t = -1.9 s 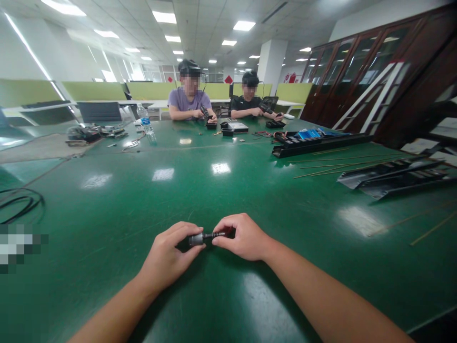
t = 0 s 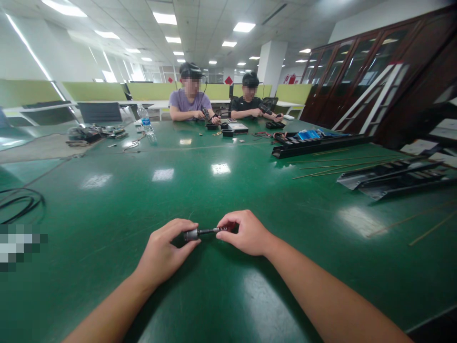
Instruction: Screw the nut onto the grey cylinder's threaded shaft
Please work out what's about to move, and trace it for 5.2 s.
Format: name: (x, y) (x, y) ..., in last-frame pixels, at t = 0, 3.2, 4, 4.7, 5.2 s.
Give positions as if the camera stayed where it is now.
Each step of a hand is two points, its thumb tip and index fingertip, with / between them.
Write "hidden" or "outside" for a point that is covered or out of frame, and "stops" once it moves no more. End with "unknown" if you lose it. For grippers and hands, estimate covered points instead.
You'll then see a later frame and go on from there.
grey cylinder with threaded shaft and nut: hidden hidden (150, 246) (204, 239) (205, 237)
right hand: (218, 235)/(216, 233) (225, 263)/(210, 249) (218, 251)/(212, 241) (219, 247)/(213, 233) (217, 245)/(212, 235)

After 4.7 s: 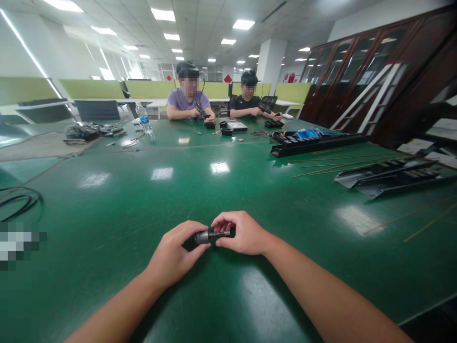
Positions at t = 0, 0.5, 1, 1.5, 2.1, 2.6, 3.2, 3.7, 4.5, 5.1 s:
grey cylinder with threaded shaft and nut: (203, 237) (203, 235) (203, 235) (203, 236) (202, 236) (201, 235) (200, 234) (199, 232) (198, 231) (196, 230)
left hand: (206, 243)/(208, 232) (206, 242)/(208, 229) (207, 243)/(208, 230) (207, 242)/(209, 229) (206, 242)/(207, 229) (205, 241)/(207, 229) (204, 240)/(205, 227) (203, 238)/(204, 225) stops
right hand: (217, 245)/(212, 231) (215, 243)/(211, 233) (214, 241)/(211, 235) (214, 241)/(212, 237) (215, 241)/(213, 236) (215, 240)/(214, 236) (216, 237)/(214, 234) (217, 235)/(216, 232) (219, 233)/(218, 229) (220, 232)/(219, 228)

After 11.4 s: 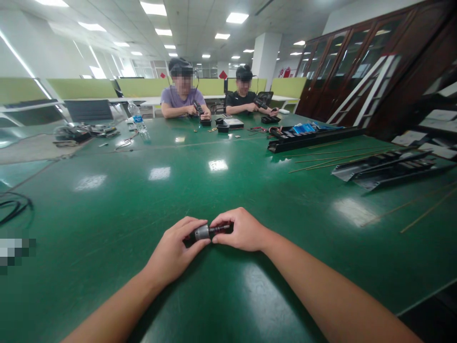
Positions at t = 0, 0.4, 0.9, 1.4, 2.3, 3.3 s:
right hand: (214, 242)/(210, 232) (212, 237)/(209, 231) (213, 235)/(210, 231) (215, 236)/(212, 231) (215, 234)/(214, 230) (218, 229)/(217, 226)

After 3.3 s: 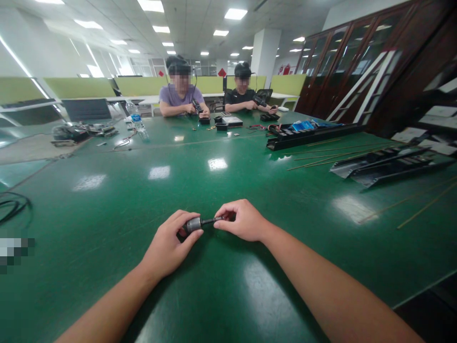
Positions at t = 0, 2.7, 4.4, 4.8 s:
left hand: (201, 231)/(202, 220) (224, 260)/(240, 253) unknown
right hand: (216, 226)/(215, 223) (228, 276)/(219, 260) (225, 275)/(201, 246) (222, 261)/(205, 237)

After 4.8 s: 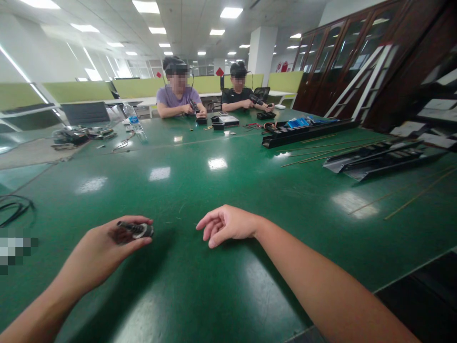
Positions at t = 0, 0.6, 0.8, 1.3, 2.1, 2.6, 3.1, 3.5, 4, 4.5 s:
grey cylinder with threaded shaft and nut: (141, 231) (181, 228) (184, 233) (187, 235) (189, 237) (189, 239) (187, 237) (185, 236) (183, 234) (181, 232)
left hand: (150, 238)/(148, 224) (187, 236)/(185, 223) (189, 238)/(193, 223) (191, 242)/(192, 229) (193, 243)/(195, 230) (192, 244)/(194, 233) (190, 243)/(191, 230) (189, 241)/(190, 229) (187, 240)/(188, 227) (185, 238)/(185, 225)
right hand: (212, 251)/(198, 231) (213, 229)/(201, 212) (206, 242)/(197, 220) (202, 242)/(197, 229) (202, 241)/(199, 236) (204, 242)/(200, 238) (204, 242)/(202, 236) (202, 239)/(202, 235) (203, 238)/(205, 232) (204, 234)/(206, 229)

